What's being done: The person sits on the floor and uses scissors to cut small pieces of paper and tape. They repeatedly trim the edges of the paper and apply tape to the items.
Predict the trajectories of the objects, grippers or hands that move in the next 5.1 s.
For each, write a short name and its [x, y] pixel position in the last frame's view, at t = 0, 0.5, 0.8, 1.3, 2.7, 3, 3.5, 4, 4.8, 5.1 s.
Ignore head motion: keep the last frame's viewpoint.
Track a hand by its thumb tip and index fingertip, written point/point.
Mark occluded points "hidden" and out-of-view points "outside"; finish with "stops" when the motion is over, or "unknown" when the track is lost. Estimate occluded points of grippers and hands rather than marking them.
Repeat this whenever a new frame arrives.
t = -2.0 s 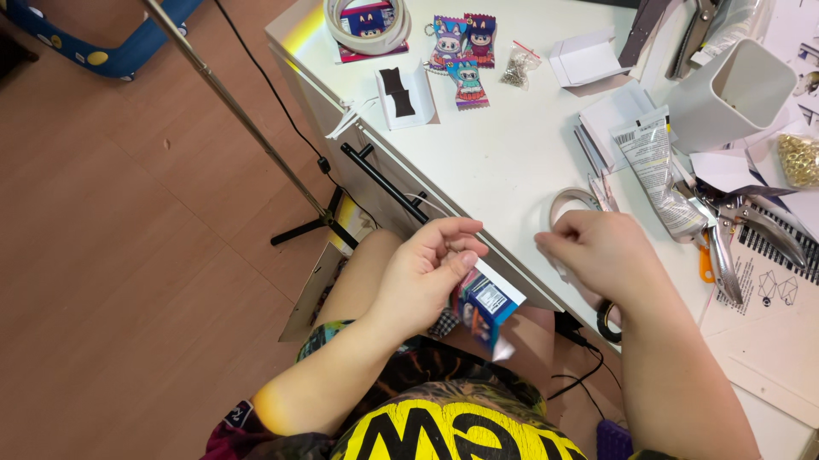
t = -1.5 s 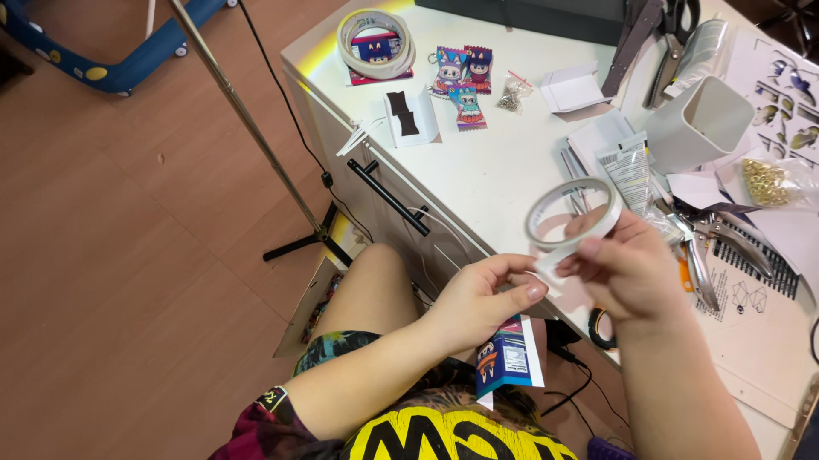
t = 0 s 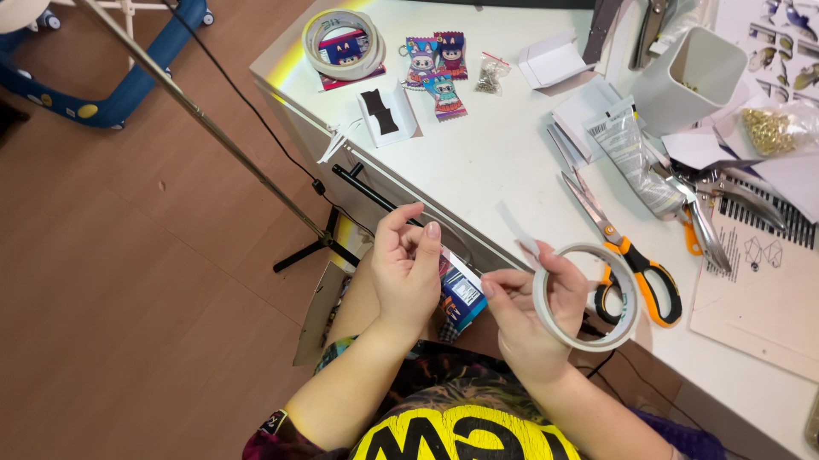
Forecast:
white tape roll: [586, 296] [622, 275] [641, 295] [589, 274] [592, 274] [616, 260] [599, 246] [597, 236] [586, 260] [592, 252]
blue printed paper wrapper: [459, 294] [487, 273] [476, 265] [493, 273] [487, 278] [489, 284] [489, 287] [490, 287] [491, 302] [492, 306]
left hand: [432, 227]/[423, 211] [459, 265]/[454, 232] [453, 268]/[443, 236] [470, 280]/[474, 258] [461, 276]/[464, 279] [454, 275]/[454, 283] [452, 275]/[449, 288] [454, 277]/[450, 289] [491, 288]/[484, 292] [472, 292]/[466, 304]
right hand: [489, 289]/[544, 261] [523, 257]/[588, 233] [542, 266]/[581, 271] [505, 269]/[544, 259] [506, 270]/[525, 267] [523, 246]/[553, 230] [525, 246]/[540, 234] [522, 246]/[539, 236] [495, 276]/[514, 266] [508, 269]/[526, 257]

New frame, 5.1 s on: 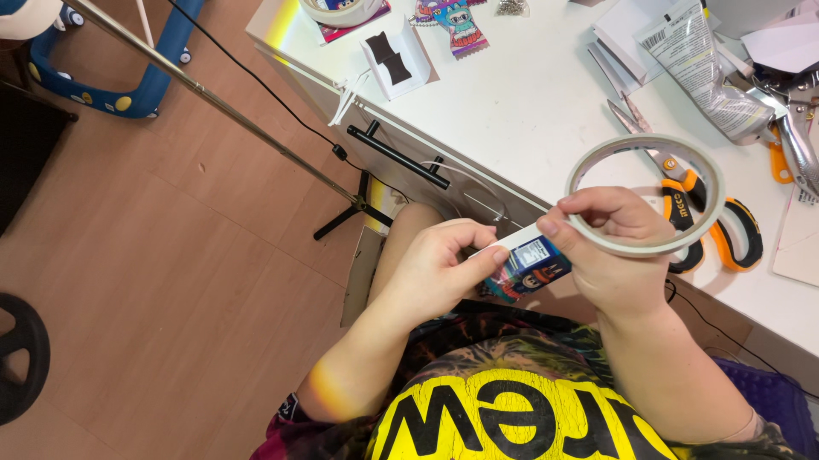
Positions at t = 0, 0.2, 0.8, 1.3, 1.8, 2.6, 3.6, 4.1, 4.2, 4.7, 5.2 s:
white tape roll: [644, 195] [718, 167] [596, 148] [532, 147] stops
orange and black scissors: [673, 171] [673, 171] [673, 171] [667, 174] [661, 194] [535, 284] [512, 261] [514, 250] stops
blue printed paper wrapper: [527, 263] [564, 231] [490, 223] [460, 179] [455, 171] [445, 162] [435, 153] stops
left hand: [503, 250]/[498, 263] [455, 238]/[454, 251] [481, 233]/[485, 219] [450, 195]/[442, 175] [461, 198]/[454, 173] [459, 193]/[440, 161] [447, 183]/[424, 149] [447, 188]/[424, 154] stops
right hand: [543, 221]/[564, 206] [605, 181]/[636, 168] [553, 182]/[592, 215] [694, 208]/[694, 172] [655, 261]/[679, 193] [585, 365]/[553, 246] [540, 317]/[509, 248] [532, 298]/[508, 236] stops

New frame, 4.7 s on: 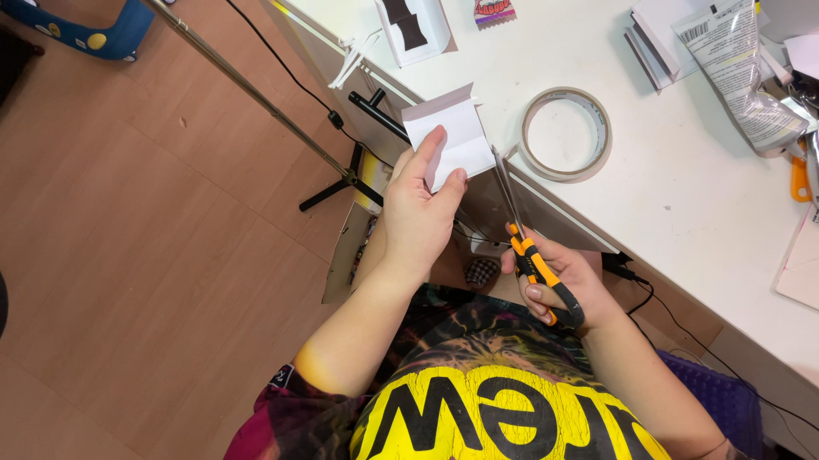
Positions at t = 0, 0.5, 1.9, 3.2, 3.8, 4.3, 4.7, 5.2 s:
orange and black scissors: [523, 244] [523, 243] [524, 241] [509, 270] [524, 270] [531, 269] stops
blue printed paper wrapper: [449, 137] [448, 138] [436, 132] [507, 125] [488, 167] [500, 192] [507, 196] [509, 198]
left hand: [462, 175]/[433, 130] [458, 175]/[432, 129] [447, 168]/[419, 127] [513, 135]/[474, 91] [499, 185]/[468, 151] [511, 206]/[484, 162] [515, 210]/[493, 167] [516, 213]/[493, 173]
right hand: [527, 292]/[510, 229] [530, 290]/[513, 228] [530, 297]/[510, 224] [499, 318]/[502, 250] [529, 344]/[513, 234] [540, 350]/[513, 248] [542, 347]/[513, 254] [532, 345]/[521, 239]

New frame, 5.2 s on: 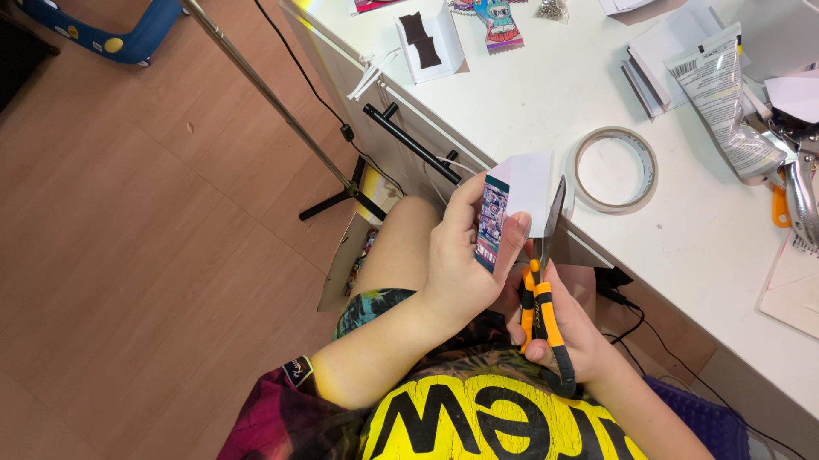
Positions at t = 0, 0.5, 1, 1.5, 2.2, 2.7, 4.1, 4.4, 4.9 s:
orange and black scissors: [537, 276] [538, 274] [539, 274] [545, 278] [546, 277] [559, 277] [596, 268] [607, 275] [627, 283]
blue printed paper wrapper: [514, 206] [518, 207] [523, 208] [527, 209] [527, 217] [538, 236] [535, 152] [632, 67] [676, 53]
left hand: [521, 219]/[501, 183] [527, 222]/[505, 183] [529, 223]/[508, 182] [532, 224]/[510, 180] [534, 227]/[522, 196] [544, 245]/[532, 202] [505, 156]/[512, 152] [603, 70]/[596, 25] [631, 48]/[628, 38]
right hand: [531, 347]/[522, 249] [518, 340]/[526, 246] [512, 332]/[530, 247] [532, 351]/[520, 273] [526, 340]/[522, 262] [530, 330]/[535, 247] [557, 318]/[592, 241] [565, 325]/[606, 249] [579, 329]/[624, 256]

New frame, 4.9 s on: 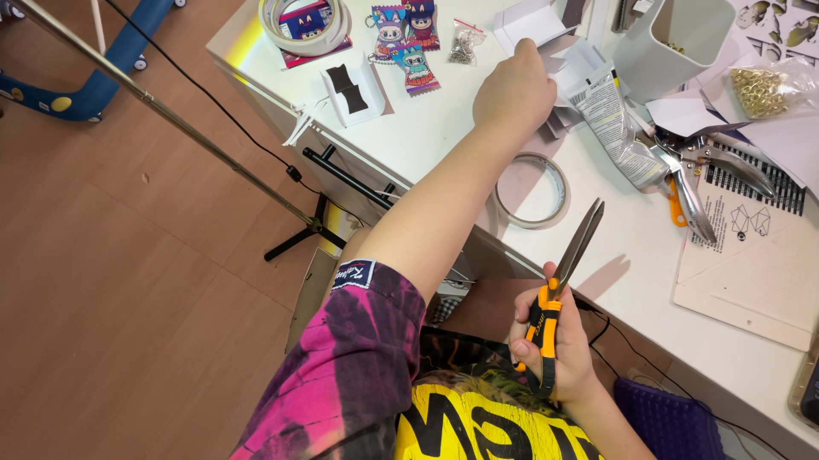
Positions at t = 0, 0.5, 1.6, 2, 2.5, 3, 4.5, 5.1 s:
white tape roll: [531, 190] [531, 190] [531, 190] [531, 190] [531, 190] [531, 190] [513, 186] [522, 174]
orange and black scissors: [552, 291] [526, 294] [476, 280] [467, 285] [466, 285] [469, 286] [612, 215] [606, 203]
thin white tape scrap: hidden hidden [429, 256] [411, 236] [290, 115] [303, 106] [310, 108] [310, 108]
left hand: [532, 84]/[530, 75] [521, 95]/[509, 53] [421, 252]/[420, 251] [400, 231]/[402, 235] [274, 114]/[278, 107] [303, 112]/[293, 93] [477, 206]/[483, 204] [459, 187]/[459, 149]
right hand: [515, 339]/[547, 267] [489, 340]/[521, 265] [486, 326]/[480, 260] [484, 329]/[467, 265] [475, 330]/[469, 267] [464, 331]/[469, 267] [641, 276]/[624, 222] [482, 282]/[497, 251]

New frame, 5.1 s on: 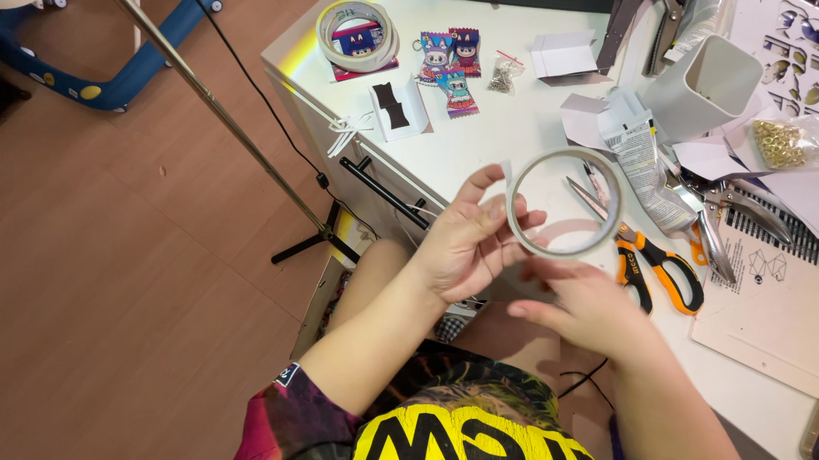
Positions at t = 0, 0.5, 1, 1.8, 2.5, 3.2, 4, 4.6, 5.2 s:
white tape roll: [564, 203] [583, 199] [602, 179] [599, 181] [627, 190] [619, 200] [605, 203] stops
pink printed paper wrapper: [563, 55] [563, 55] [563, 55] outside [511, 203] [521, 235] [513, 232] stops
left hand: [500, 210]/[501, 174] [517, 195]/[504, 191] [570, 91]/[560, 75] outside [503, 215]/[489, 172] [502, 213]/[518, 224] [502, 223]/[519, 207] [495, 220]/[517, 211] [492, 217]/[517, 213]
right hand: [510, 304]/[522, 275] [544, 205]/[547, 172] [528, 195]/[546, 189] [526, 197]/[545, 184] [547, 198]/[580, 189] [531, 213]/[564, 202] [512, 217]/[543, 209] stops

